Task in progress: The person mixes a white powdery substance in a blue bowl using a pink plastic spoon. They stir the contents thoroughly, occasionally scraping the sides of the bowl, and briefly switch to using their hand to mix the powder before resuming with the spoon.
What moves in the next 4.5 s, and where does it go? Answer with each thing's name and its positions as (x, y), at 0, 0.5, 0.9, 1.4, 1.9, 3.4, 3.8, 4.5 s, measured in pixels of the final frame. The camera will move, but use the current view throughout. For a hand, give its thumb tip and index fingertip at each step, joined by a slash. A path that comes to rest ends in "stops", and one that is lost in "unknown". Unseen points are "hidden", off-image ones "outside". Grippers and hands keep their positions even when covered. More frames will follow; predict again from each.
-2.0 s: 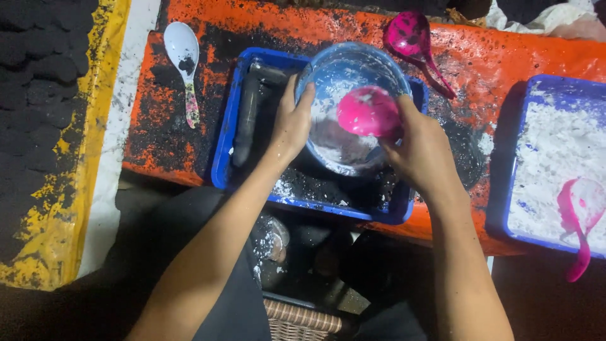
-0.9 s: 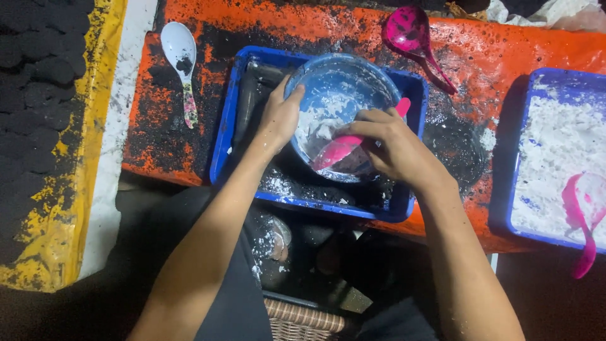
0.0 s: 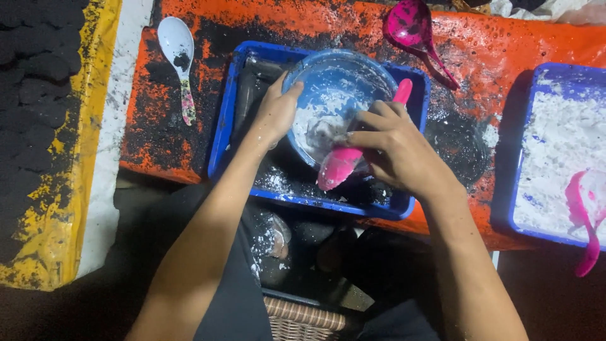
round blue plastic bowl: (341, 112) (345, 114) (350, 116) (350, 119) (351, 127) (361, 118) stops
pink plastic spoon: (357, 147) (407, 122) (422, 102) (392, 77) (369, 66) (359, 102) (398, 97) (359, 107)
left hand: (303, 82)/(294, 72) (305, 81)/(295, 70) (307, 77)/(314, 75) (294, 65)/(303, 68) (314, 75)/(325, 66) (318, 68)/(326, 75) (318, 67)/(324, 72) (326, 81)/(326, 72)
right hand: (363, 150)/(352, 155) (409, 138)/(394, 120) (430, 109)/(432, 97) (407, 93)/(394, 78) (380, 72)/(364, 63) (369, 113)/(355, 91) (401, 110)/(391, 92) (370, 125)/(368, 95)

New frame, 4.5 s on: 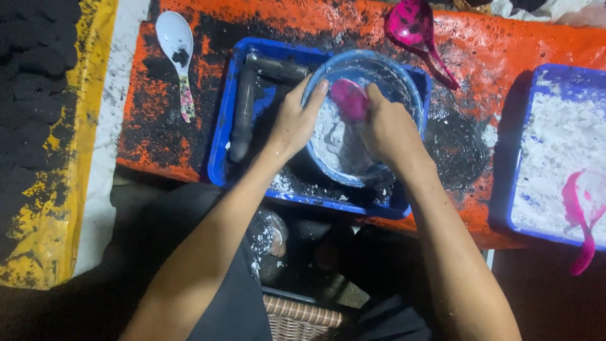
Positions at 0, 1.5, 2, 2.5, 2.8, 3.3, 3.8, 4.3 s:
round blue plastic bowl: (363, 117) (363, 121) (367, 120) (366, 118) (363, 116) (358, 112) (366, 92) (341, 67)
pink plastic spoon: (360, 106) (391, 117) (388, 118) (365, 121) (364, 144) (410, 103) (448, 78) (511, 73)
left hand: (328, 80)/(328, 71) (332, 83)/(329, 73) (334, 84)/(329, 73) (332, 83)/(326, 72) (323, 81)/(317, 71) (320, 80)/(330, 69) (305, 75)/(309, 62) (280, 76)/(283, 69)
right hand: (371, 125)/(369, 94) (397, 119)/(392, 109) (391, 130)/(389, 106) (367, 142)/(359, 129) (376, 160)/(355, 138) (421, 108)/(413, 100) (438, 84)/(444, 76) (510, 91)/(523, 83)

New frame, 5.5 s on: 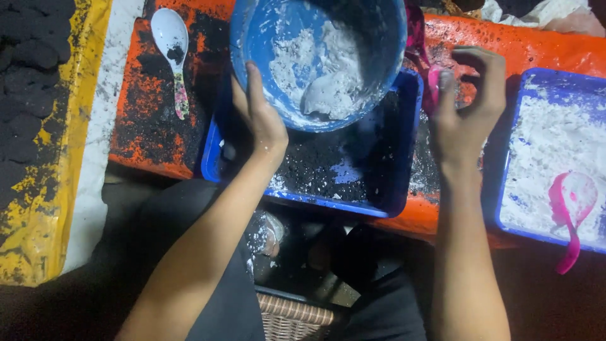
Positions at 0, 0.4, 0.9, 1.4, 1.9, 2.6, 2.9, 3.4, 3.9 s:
round blue plastic bowl: (319, 52) (336, 65) (348, 71) (332, 60) (347, 74) (358, 88) (351, 89) (352, 93) (356, 96)
pink plastic spoon: (436, 90) (440, 110) stops
left hand: (248, 68)/(231, 53) (270, 76)/(259, 53) (287, 83)/(281, 58) (274, 80)/(257, 54) (285, 81)/(280, 61) (299, 81)/(294, 63) (298, 76)/(290, 60) (299, 78)/(291, 66) (307, 79)/(297, 65)
right hand: (448, 71)/(453, 56) (309, 136)/(328, 90) (329, 116)/(341, 94) (327, 118)/(345, 87) (320, 134)/(311, 96) (345, 111)/(349, 78) (346, 107)/(345, 87) (359, 83)/(358, 93) (367, 100)/(368, 111)

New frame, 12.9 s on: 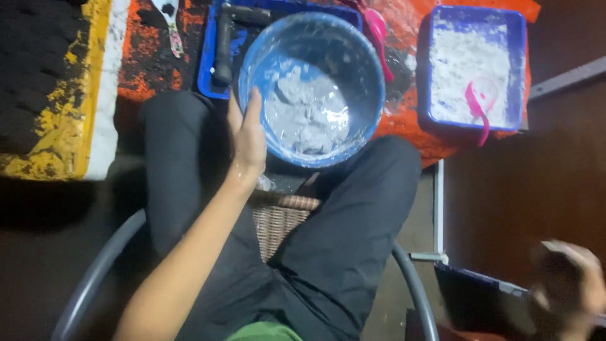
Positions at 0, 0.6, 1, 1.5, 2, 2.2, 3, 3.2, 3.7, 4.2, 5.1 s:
round blue plastic bowl: (311, 89) (289, 28) (286, 6) (283, 21) (286, 27) (285, 29) (289, 32) stops
pink plastic spoon: (380, 40) (380, 40) (380, 40) (382, 35) (375, 2) (319, 18) (305, 32) (317, 35) (314, 67) stops
left hand: (257, 86)/(242, 74) (256, 9)/(256, 0) outside (247, 0)/(238, 3) (248, 12)/(250, 10) (250, 10)/(246, 12) (254, 17)/(252, 16) (255, 15)/(253, 15) (252, 16)/(248, 19) (253, 17)/(248, 20) (255, 20)/(252, 19)

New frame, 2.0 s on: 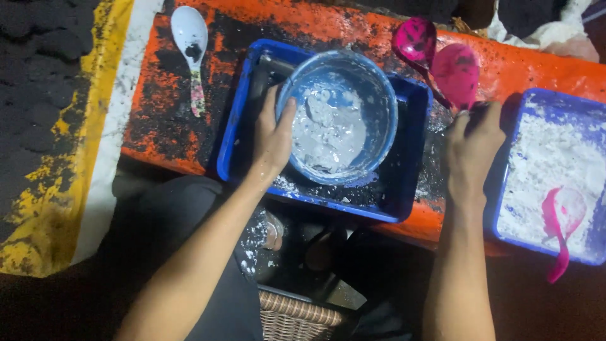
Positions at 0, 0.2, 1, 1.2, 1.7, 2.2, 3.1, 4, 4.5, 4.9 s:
pink plastic spoon: (460, 95) (382, 112) (358, 114) (375, 135) (363, 171) (358, 165) (359, 155) (379, 129) stops
left hand: (290, 99)/(293, 86) (294, 96)/(288, 85) (297, 105)/(294, 91) (299, 102)/(295, 89) (294, 99)/(288, 89) (296, 99)/(288, 89) (298, 104)/(293, 91) (294, 111)/(298, 94) stops
right hand: (468, 113)/(470, 112) (398, 119)/(401, 105) (362, 128)/(357, 115) (373, 151)/(374, 126) (369, 176)/(361, 169) (369, 172)/(363, 165) (354, 162)/(356, 165) (368, 121)/(384, 132) (381, 137)/(379, 135) (388, 147)/(388, 146)

